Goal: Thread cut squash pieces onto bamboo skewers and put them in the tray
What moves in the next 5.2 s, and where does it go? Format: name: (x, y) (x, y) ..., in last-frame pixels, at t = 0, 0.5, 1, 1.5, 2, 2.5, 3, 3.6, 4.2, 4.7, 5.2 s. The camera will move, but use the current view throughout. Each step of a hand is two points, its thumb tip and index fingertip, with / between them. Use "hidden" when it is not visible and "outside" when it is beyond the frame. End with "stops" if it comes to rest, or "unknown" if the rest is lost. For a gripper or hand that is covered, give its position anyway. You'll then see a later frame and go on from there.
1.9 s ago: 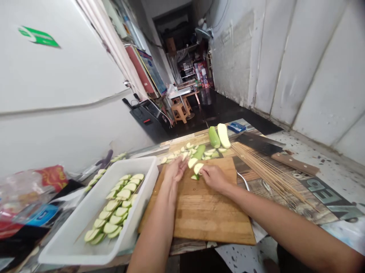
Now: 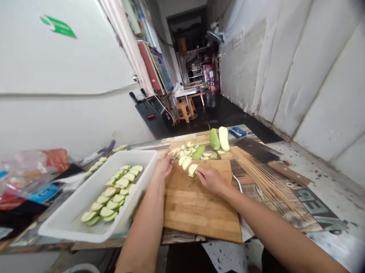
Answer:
half-moon squash slice: (173, 154) (169, 152) (170, 152) (170, 152) (173, 152) (174, 152) (176, 154) (179, 154) (185, 153) stops
left hand: (173, 153)/(172, 150) (168, 152)/(168, 151) (168, 152)/(169, 151) (168, 152)/(168, 152) (170, 152)/(170, 152) (173, 152)/(173, 152) (175, 153)/(175, 153) (178, 152)/(179, 152) (189, 154)/(190, 154) (187, 152)/(188, 153) (185, 151)/(187, 151)

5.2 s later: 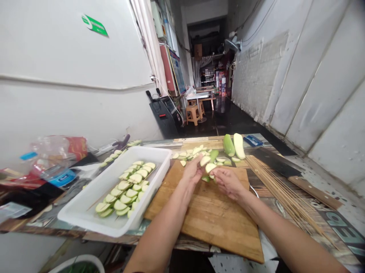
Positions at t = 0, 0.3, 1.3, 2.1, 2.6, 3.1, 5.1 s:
bamboo skewer loaded with squash slices: (205, 161) (205, 162) (208, 163) (206, 156) (206, 155) (205, 156) (141, 189)
half-moon squash slice: (199, 155) (199, 156) (201, 155) (200, 147) (200, 146) (199, 147) hidden
left hand: (202, 155)/(203, 155) (202, 156)/(203, 156) (209, 159)/(211, 161) (212, 159)/(213, 162) (216, 162)/(214, 166) (212, 160)/(211, 162) (206, 162)/(207, 160)
right hand: (213, 171)/(211, 176) (213, 174)/(212, 179) (215, 174)/(212, 177) (216, 170)/(212, 175) (216, 169)/(212, 172) (215, 171)/(211, 174) (132, 181)/(129, 183)

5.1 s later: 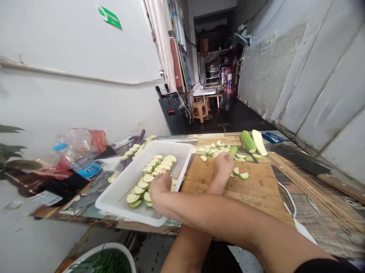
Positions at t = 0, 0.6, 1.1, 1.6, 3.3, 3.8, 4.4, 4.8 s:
bamboo skewer loaded with squash slices: (170, 183) (170, 182) (165, 188) stops
bamboo skewer: hidden hidden hidden hidden hidden (285, 168) (248, 158) (241, 164)
left hand: (231, 157)/(232, 156) (230, 158)/(231, 156) (229, 159)/(231, 157) (227, 161)/(230, 160) (212, 144)/(211, 143) (218, 148)/(210, 145) (224, 144)/(221, 142) (222, 149)/(219, 146)
right hand: (159, 174)/(157, 177) (148, 170)/(144, 175) (138, 167)/(131, 175) (268, 157)/(262, 158) (308, 175)/(308, 174) (286, 168)/(276, 164) (254, 164)/(248, 164) (255, 174)/(245, 170)

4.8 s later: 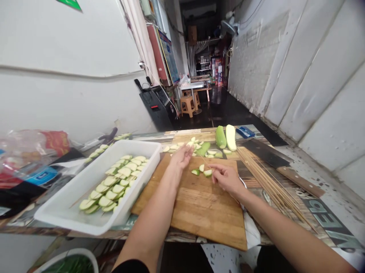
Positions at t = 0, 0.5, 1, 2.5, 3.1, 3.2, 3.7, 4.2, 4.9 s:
bamboo skewer: (201, 162) (200, 162) (200, 161) (203, 160) (203, 160) (203, 160) (204, 159) (212, 156) (218, 152)
half-moon squash slice: (190, 145) (190, 145) (191, 146) (195, 147) (196, 147) (196, 147) (200, 149) (212, 154) (222, 153)
left hand: (189, 147)/(187, 143) (189, 146)/(188, 145) (189, 146)/(188, 145) (193, 145)/(193, 145) (194, 145)/(193, 145) (194, 145)/(194, 146) (198, 147)/(198, 147) (211, 151)/(212, 152) (174, 150)/(174, 144)
right hand: (212, 171)/(206, 167) (208, 172)/(203, 166) (209, 172)/(203, 166) (209, 167)/(207, 171) (210, 169)/(205, 170) (209, 168)/(205, 171) (208, 163)/(206, 168) (213, 158)/(213, 164) (223, 158)/(219, 160)

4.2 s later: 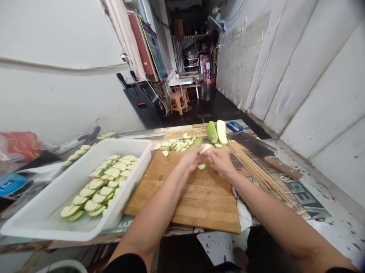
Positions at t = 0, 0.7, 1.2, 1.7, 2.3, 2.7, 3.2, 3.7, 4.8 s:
bamboo skewer: (205, 150) (211, 147) (211, 143) (208, 144) (192, 156) stops
half-moon squash slice: (206, 149) (215, 147) (214, 145) (212, 146) (198, 160) stops
half-moon squash slice: hidden hidden hidden (189, 149) (181, 144) (180, 146) (181, 144) (182, 144) (185, 144)
left hand: (204, 145)/(205, 146) (166, 147)/(166, 141) (175, 146)/(175, 145) (189, 146)/(188, 148) (182, 142)/(183, 138) (180, 144)/(181, 141) (179, 143)/(180, 142) (180, 144)/(181, 143) (182, 142)/(182, 142)
right hand: (207, 152)/(207, 157) (216, 151)/(212, 154) (217, 152)/(213, 157) (214, 153)/(210, 156) (204, 166)/(197, 166) (204, 167)/(198, 168) (203, 168)/(197, 168) (204, 167)/(197, 168) (202, 166)/(198, 171)

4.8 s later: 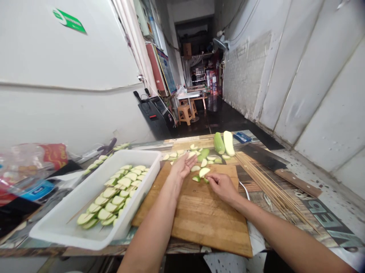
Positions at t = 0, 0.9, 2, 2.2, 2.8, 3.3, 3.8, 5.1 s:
bamboo skewer: (199, 167) (200, 167) (205, 162) (206, 162) (214, 155) (200, 166) stops
half-moon squash slice: (204, 172) (205, 171) (208, 165) (208, 165) (218, 159) (204, 171) stops
half-moon squash slice: (192, 155) (194, 155) (205, 160) (205, 161) (214, 154) (200, 166) stops
half-moon squash slice: (196, 168) (196, 168) hidden hidden (196, 168) (188, 155) stops
left hand: (188, 153)/(189, 153) (192, 154)/(191, 154) (203, 157)/(202, 156) (204, 157)/(203, 157) (196, 170)/(194, 168) (187, 156)/(185, 154) (186, 156)/(185, 154) (189, 155)/(189, 155)
right hand: (209, 178)/(205, 183) (209, 177)/(204, 180) (212, 173)/(209, 178) (213, 171)/(209, 175) (220, 166)/(216, 169) (211, 178)/(205, 179) stops

